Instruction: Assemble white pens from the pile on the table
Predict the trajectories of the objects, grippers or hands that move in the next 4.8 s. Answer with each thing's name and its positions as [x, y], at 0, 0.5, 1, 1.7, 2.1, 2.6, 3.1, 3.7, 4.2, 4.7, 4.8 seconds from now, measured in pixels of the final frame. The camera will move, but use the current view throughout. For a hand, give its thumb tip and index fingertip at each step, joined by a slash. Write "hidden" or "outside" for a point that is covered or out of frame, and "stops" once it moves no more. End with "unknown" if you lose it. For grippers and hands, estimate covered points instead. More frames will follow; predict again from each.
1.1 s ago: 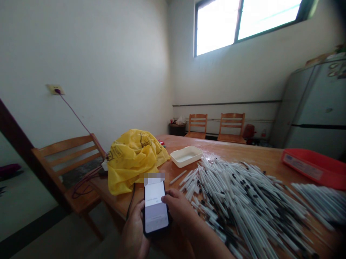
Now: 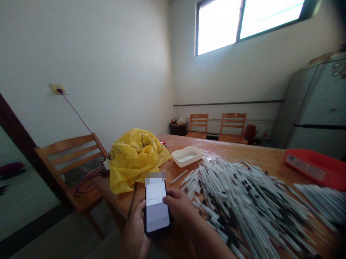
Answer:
right hand: [164, 200]/[160, 200] [165, 198]/[162, 201] [169, 186]/[168, 184] [172, 184]/[171, 190] [166, 202]/[162, 202] [166, 202]/[160, 200] [165, 200]/[161, 202] stops

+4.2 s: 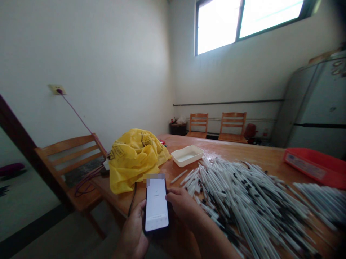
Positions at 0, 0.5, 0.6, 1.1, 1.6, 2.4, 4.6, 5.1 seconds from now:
left hand: [153, 201]/[158, 197] [153, 202]/[157, 195] [153, 203]/[156, 196] [153, 202]/[156, 194] [152, 201]/[157, 195] [152, 201]/[156, 195] [151, 202]/[153, 193] [150, 203]/[150, 192]
right hand: [167, 199]/[161, 202] [166, 199]/[160, 201] [166, 199]/[161, 201] [167, 200]/[162, 204] [166, 199]/[161, 204] [167, 200]/[162, 203] [166, 198]/[162, 203] [166, 201]/[166, 208]

